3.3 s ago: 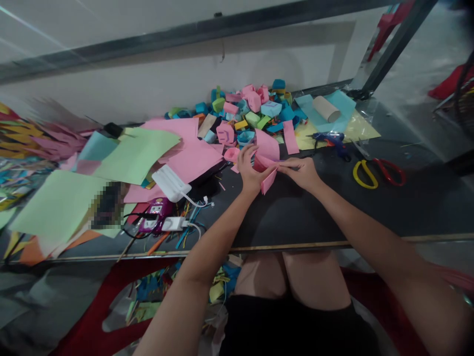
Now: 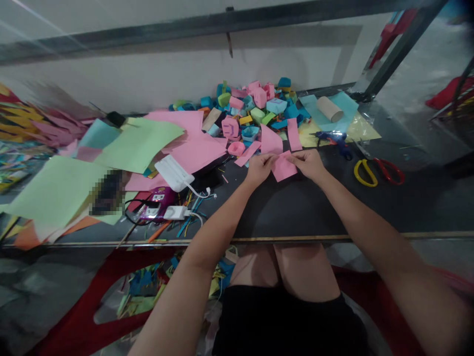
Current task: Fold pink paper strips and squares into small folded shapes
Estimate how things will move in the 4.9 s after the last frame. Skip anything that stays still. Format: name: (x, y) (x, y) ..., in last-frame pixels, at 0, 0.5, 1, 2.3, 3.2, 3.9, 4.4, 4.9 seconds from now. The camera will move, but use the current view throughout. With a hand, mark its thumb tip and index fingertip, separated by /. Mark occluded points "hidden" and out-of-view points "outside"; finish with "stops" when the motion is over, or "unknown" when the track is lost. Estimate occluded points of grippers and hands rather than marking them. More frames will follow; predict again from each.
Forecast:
folded pink paper strip: (284, 166) (281, 163) (280, 158) (285, 157) (285, 156) (289, 159) (283, 154) (288, 155)
left hand: (279, 155)/(279, 162) (273, 153)/(275, 156) (273, 152)/(275, 154) (282, 160)/(284, 160) (277, 154)/(278, 155) (284, 166)/(288, 166) (277, 151)/(275, 147) (281, 153)/(280, 158)
right hand: (282, 156)/(286, 162) (282, 161)/(286, 165) (283, 158)/(286, 161) (290, 163)/(297, 158) (297, 157)/(305, 153) (290, 149)/(290, 155) (288, 155)/(293, 154) (288, 152)/(292, 155)

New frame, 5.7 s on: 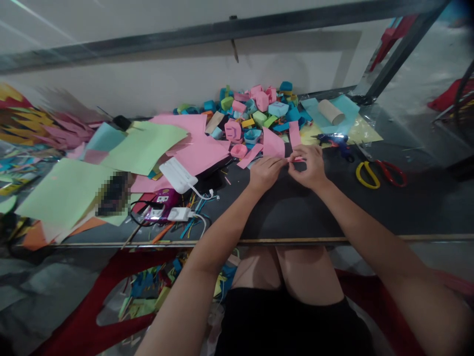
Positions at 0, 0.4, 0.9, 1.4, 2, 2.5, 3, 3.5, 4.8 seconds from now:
folded pink paper strip: (292, 159) (290, 161) (287, 159) (289, 156) (289, 157) (287, 157) (291, 156) (284, 158) (284, 149)
left hand: (282, 162)/(286, 162) (282, 163)/(285, 163) (279, 160)/(281, 161) (274, 158)/(277, 156) (280, 163)/(285, 163) (276, 157)/(276, 146) (281, 158)/(282, 158) (274, 156)/(278, 156) (274, 152)/(267, 139)
right hand: (291, 165)/(290, 155) (292, 165)/(291, 161) (298, 160)/(299, 156) (308, 154)/(310, 150) (294, 149)/(294, 145) (291, 155)/(294, 153) (290, 160)/(295, 149) (292, 160)/(291, 157) (286, 155)/(291, 163)

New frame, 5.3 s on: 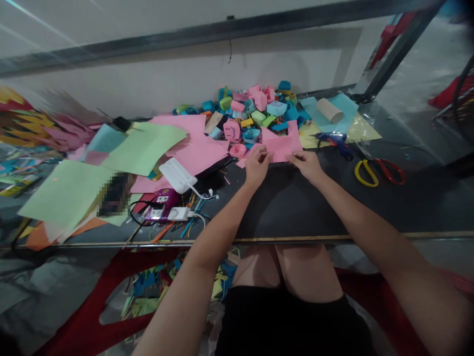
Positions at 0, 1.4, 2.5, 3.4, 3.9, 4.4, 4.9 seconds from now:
folded pink paper strip: (281, 149) (278, 151) (276, 149) (278, 150) (269, 148) (280, 154) (284, 156)
left hand: (271, 151)/(267, 149) (285, 163)/(272, 139) (269, 151)/(265, 139) (280, 157)/(274, 143) (257, 149)/(259, 144) (259, 145)/(269, 145) (274, 154)/(271, 156)
right hand: (284, 155)/(287, 162) (284, 155)/(287, 161) (283, 157)/(287, 163) (282, 159)/(287, 164) (284, 156)/(290, 163) (287, 155)/(289, 154) (289, 152)/(292, 151)

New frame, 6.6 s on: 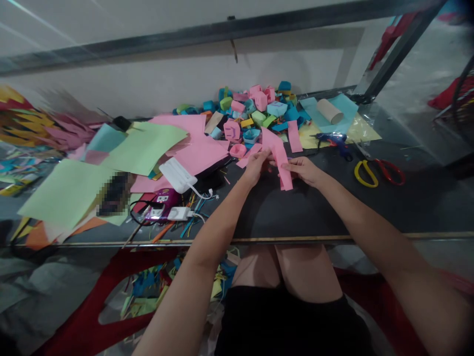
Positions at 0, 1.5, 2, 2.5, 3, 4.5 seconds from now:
folded pink paper strip: (282, 165) (286, 173) (289, 178) (289, 177) (289, 178) (293, 172)
left hand: (269, 143)/(273, 156) (285, 156)/(283, 162) (289, 162)/(287, 168) (273, 148)/(273, 151) (296, 167)/(291, 174) (303, 181)/(301, 181)
right hand: (279, 167)/(278, 169) (285, 156)/(288, 162) (284, 158)/(287, 161) (287, 153)/(290, 162) (287, 153)/(295, 166) (293, 148)/(296, 159)

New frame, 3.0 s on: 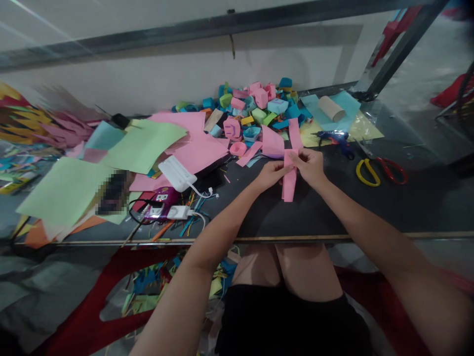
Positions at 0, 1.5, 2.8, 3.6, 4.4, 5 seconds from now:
folded pink paper strip: (290, 176) (294, 170) (296, 163) (298, 161) (294, 158) (294, 162)
left hand: (297, 165)/(292, 173) (304, 179)/(301, 180) (300, 184)/(297, 182) (300, 187)/(294, 185) (297, 184)/(293, 183) (302, 169)/(300, 178)
right hand: (287, 151)/(295, 164) (294, 146)/(297, 157) (303, 139)/(301, 148) (308, 137)/(304, 145) (288, 157)/(299, 173) (289, 151)/(304, 168)

